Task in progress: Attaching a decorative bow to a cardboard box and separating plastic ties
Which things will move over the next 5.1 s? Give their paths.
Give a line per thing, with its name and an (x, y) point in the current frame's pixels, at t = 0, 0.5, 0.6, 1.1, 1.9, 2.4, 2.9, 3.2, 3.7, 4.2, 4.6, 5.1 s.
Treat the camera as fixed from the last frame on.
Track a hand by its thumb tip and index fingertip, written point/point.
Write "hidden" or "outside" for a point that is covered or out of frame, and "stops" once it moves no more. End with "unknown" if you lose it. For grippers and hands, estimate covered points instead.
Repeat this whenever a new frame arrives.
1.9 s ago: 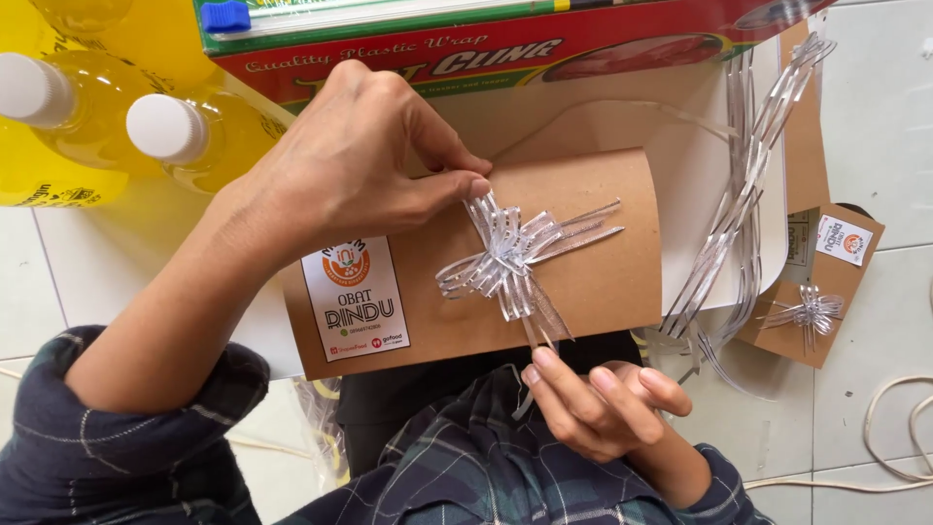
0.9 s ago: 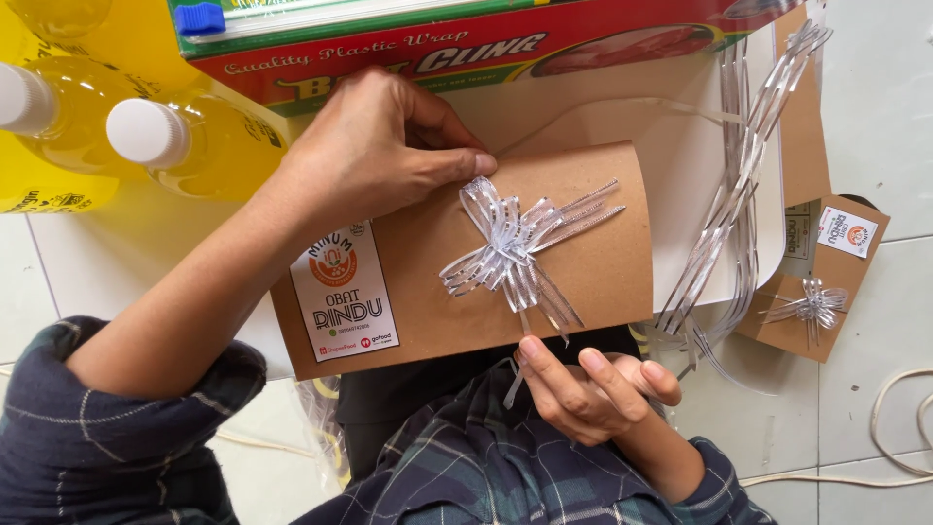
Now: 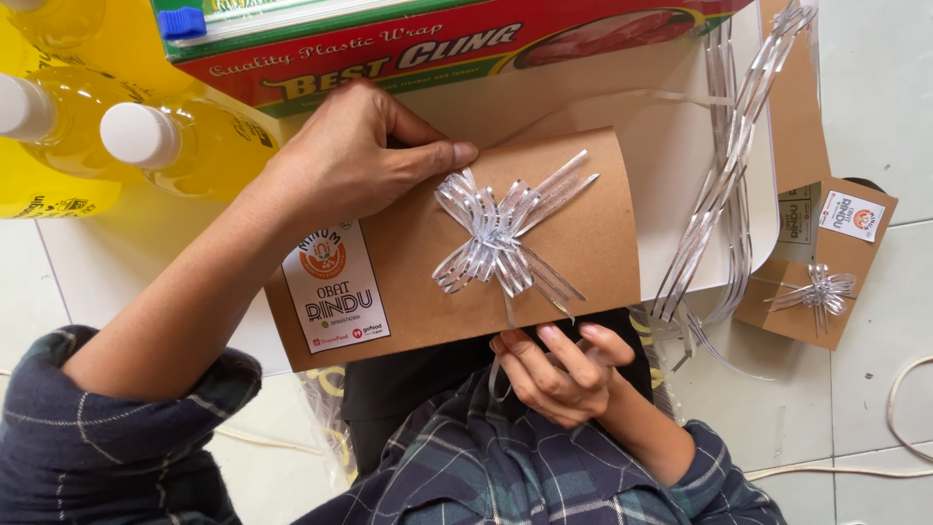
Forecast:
silver ribbon bow with ties: (494, 236) (495, 234) (495, 234) (495, 240) (498, 239) (498, 243) (500, 244) (499, 232) (502, 326) (553, 366) (566, 398) (524, 365)
left hand: (464, 156)/(451, 159) (464, 153)/(427, 193) (464, 153)/(439, 181) (488, 151)/(480, 142) (501, 153)/(486, 145) (502, 153)/(491, 146) (487, 165)/(470, 151) (483, 156)/(465, 149) (545, 294)/(512, 263) (479, 390)/(461, 383) (445, 385)/(422, 404) (460, 325)/(426, 355)
right hand: (503, 334)/(500, 349) (505, 322)/(497, 341) (503, 324)/(495, 342) (479, 346)/(474, 361) (482, 349)/(472, 363) (487, 370)/(483, 393) (517, 397)/(530, 426) (558, 351)/(567, 346) (562, 358)/(575, 288) (602, 366)/(629, 366) (617, 399)/(660, 406) (589, 376)/(607, 358)

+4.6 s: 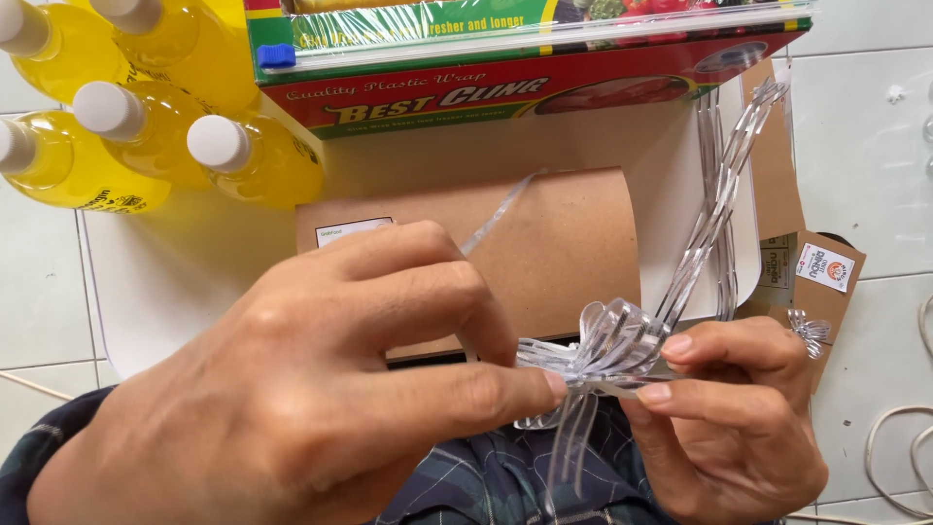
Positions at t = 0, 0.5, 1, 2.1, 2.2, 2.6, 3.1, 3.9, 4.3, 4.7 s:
silver ribbon bow with ties: (586, 372) (549, 345) (502, 268) (518, 264) (518, 264) (518, 264) (530, 268) (525, 260) (535, 254) (530, 251)
left hand: (491, 349)/(478, 357) (502, 301)/(476, 322) (455, 223)/(439, 214) (514, 423)/(511, 401) (511, 440)/(504, 407) (521, 391)/(516, 345) (567, 364)/(564, 362) (560, 356)/(555, 353) (546, 351)/(541, 347) (528, 348)/(525, 341)
right hand: (621, 392)/(660, 396) (595, 372)/(613, 353) (558, 341)/(565, 293) (609, 346)/(625, 311) (642, 267)/(639, 243) (544, 159)/(582, 176) (496, 172)/(496, 157) (487, 149)/(492, 152) (498, 162)/(501, 165) (505, 162)/(506, 163)

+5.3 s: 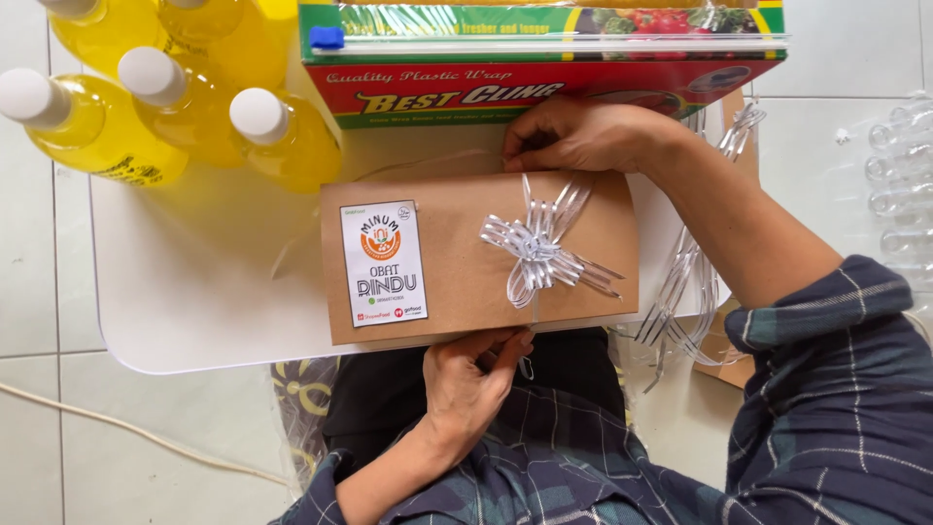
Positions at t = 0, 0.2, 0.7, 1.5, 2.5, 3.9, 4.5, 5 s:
brown cardboard box with a label: (478, 254) (478, 254) (478, 254) (484, 253) (477, 267) (473, 275) (478, 250) (480, 241)
silver ribbon bow with ties: (534, 249) (535, 250) (535, 250) (533, 254) (534, 273) (524, 291) (525, 243) (524, 236)
right hand: (514, 168)/(513, 173) (510, 173)/(508, 176) (523, 174)/(512, 174) (521, 177)/(512, 179) (515, 189)/(530, 188) (535, 180)/(522, 187) (540, 202)/(530, 204) (575, 211)/(567, 218)

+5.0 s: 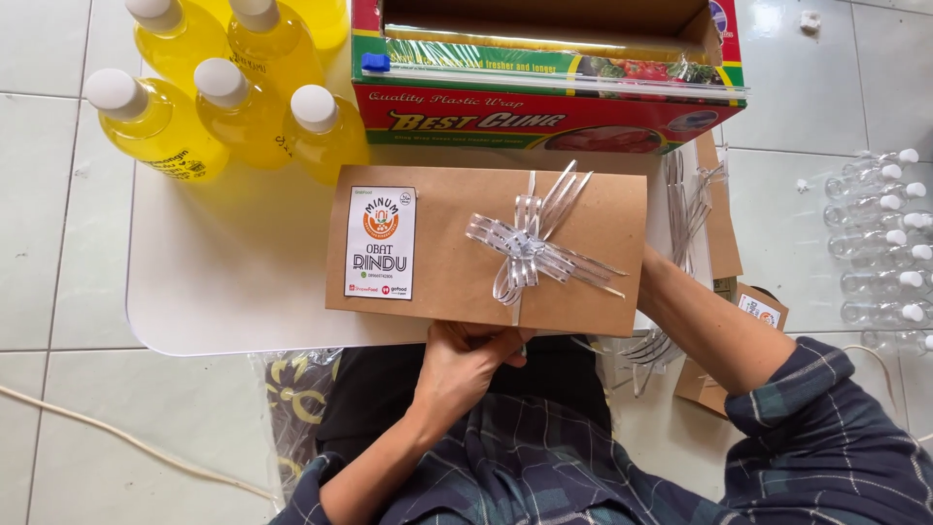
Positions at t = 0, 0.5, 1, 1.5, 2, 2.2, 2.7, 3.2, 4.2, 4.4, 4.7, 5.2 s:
brown cardboard box with a label: (487, 248) (492, 246) (501, 239) (509, 229) (509, 237) (501, 247) (498, 250) (504, 248) (500, 255) stops
silver ribbon bow with ties: (525, 248) (530, 240) (543, 224) (558, 204) (560, 228) (553, 237) (553, 244) (553, 248) (551, 261) stops
left hand: (534, 327)/(534, 326) (537, 327)/(537, 324) (543, 320)/(544, 319) (556, 309)/(554, 305) (546, 308)/(543, 322) (543, 331)/(540, 329) (517, 336)/(520, 330) (510, 334)/(525, 315) (518, 337)/(520, 327) (519, 333)/(510, 332) (507, 338)/(507, 338) (511, 338)/(519, 336)
right hand: (566, 237)/(559, 243) (565, 261)/(557, 272) (554, 270)/(537, 292) (555, 295)/(542, 341) (553, 324)/(548, 326) (546, 345)/(549, 333) (535, 341)/(536, 328) (535, 346)/(538, 339) (542, 350)/(594, 331) (558, 331)/(599, 321) (558, 332)/(594, 314) (555, 333)/(591, 319)

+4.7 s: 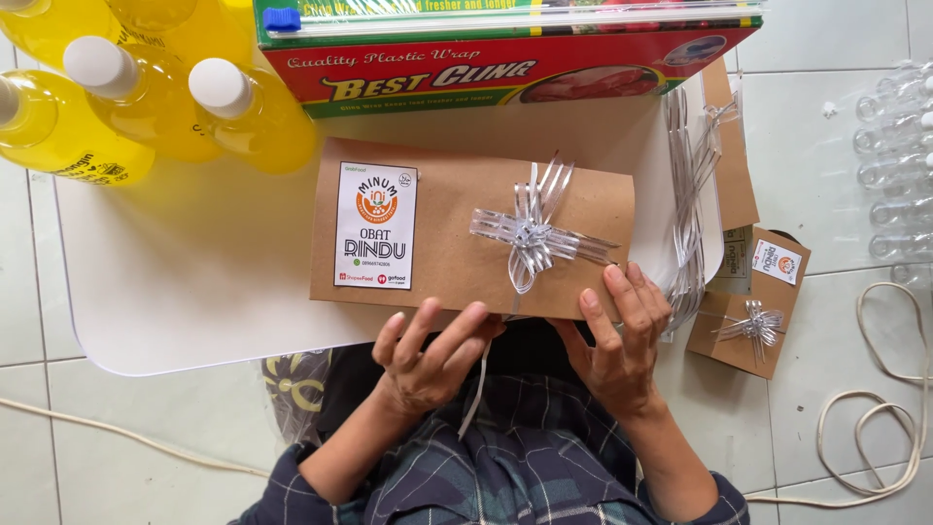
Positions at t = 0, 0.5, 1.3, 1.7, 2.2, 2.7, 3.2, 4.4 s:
brown cardboard box with a label: (472, 230) (474, 232) (472, 236) (475, 247) (480, 268) (499, 283) (505, 272) (482, 196)
silver ribbon bow with ties: (532, 235) (530, 229) (531, 243) (539, 247) (540, 265) (549, 267) (483, 182) hidden
left hand: (491, 323)/(490, 324) (492, 326)/(502, 322) (485, 329)/(495, 317) (486, 344)/(495, 336) (488, 361)/(492, 362) (486, 372)/(486, 388) (448, 359)/(430, 372) (348, 288)/(350, 300)
right hand: (546, 310)/(583, 291) (546, 309)/(581, 296) (547, 299)/(579, 301) (556, 312)/(605, 345) (580, 340)/(578, 337) (597, 331)/(607, 361) (589, 332)/(523, 300) (588, 305)/outside

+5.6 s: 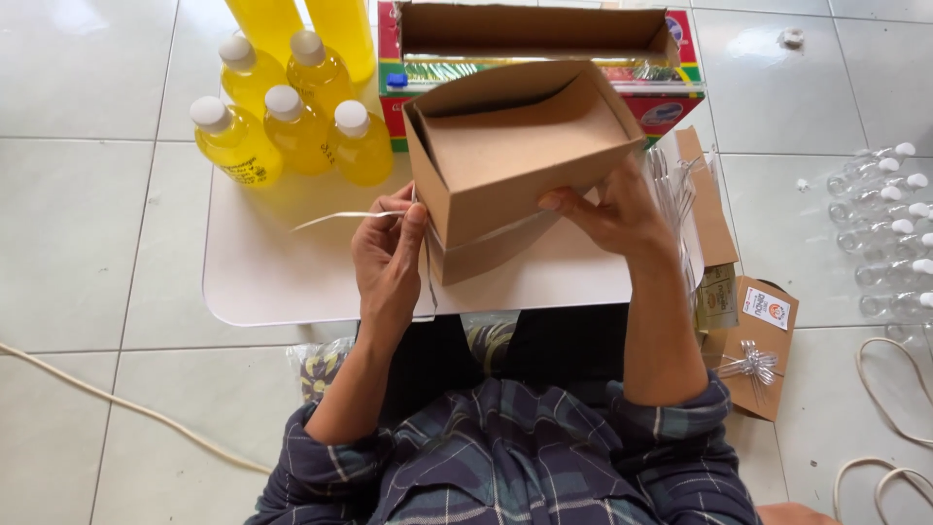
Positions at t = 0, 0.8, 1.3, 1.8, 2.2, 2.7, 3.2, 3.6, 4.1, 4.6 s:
brown cardboard box with a label: (518, 168) (552, 148) (550, 143) (536, 135) (543, 144) (529, 126) stops
silver ribbon bow with ties: (411, 213) (500, 99) (512, 101) (507, 95) (514, 116) (490, 103) (416, 198) (401, 191) (407, 203) (408, 195)
left hand: (417, 207)/(423, 217) (440, 192)/(429, 193) (445, 196)/(432, 198) (440, 189)/(428, 188) (423, 192)/(421, 198) (408, 217)/(400, 212) (414, 265)/(402, 230) (387, 264)/(379, 235) (397, 259)/(399, 263) (358, 238)/(387, 237)
right hand: (546, 200)/(559, 132) (613, 32)/(552, 93) (616, 18)/(567, 47) unknown

